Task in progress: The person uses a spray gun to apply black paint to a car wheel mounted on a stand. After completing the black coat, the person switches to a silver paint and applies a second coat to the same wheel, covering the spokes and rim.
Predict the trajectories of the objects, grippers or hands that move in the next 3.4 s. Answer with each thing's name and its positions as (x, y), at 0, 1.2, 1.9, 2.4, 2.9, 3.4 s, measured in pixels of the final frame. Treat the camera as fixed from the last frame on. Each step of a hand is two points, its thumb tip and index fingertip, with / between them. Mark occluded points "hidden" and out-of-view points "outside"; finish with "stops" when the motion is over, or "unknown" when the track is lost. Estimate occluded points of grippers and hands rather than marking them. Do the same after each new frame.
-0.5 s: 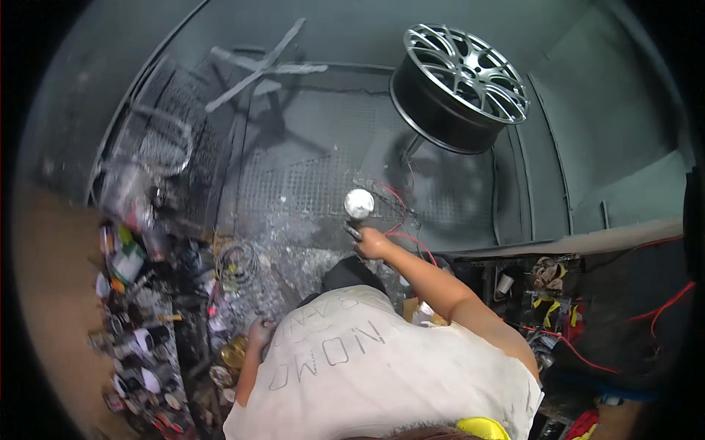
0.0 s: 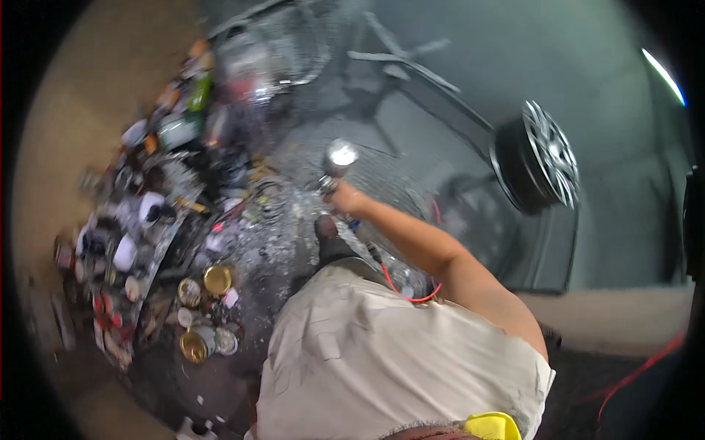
spray gun with silver cup: (335, 170) (247, 34) (221, 69) stops
red air hose: (405, 298) (234, 187) (236, 194) stops
left hand: (261, 356)/(261, 356) (295, 337)/(298, 339) (313, 306)/(318, 307) (292, 337)/(287, 329) (366, 287)/(360, 287) (363, 261)/(350, 266)
right hand: (324, 199)/(323, 195) (242, 38)/(246, 42) (337, 249)/(337, 239) (385, 270)/(390, 261) (433, 303)/(436, 298) (432, 278)/(433, 277)

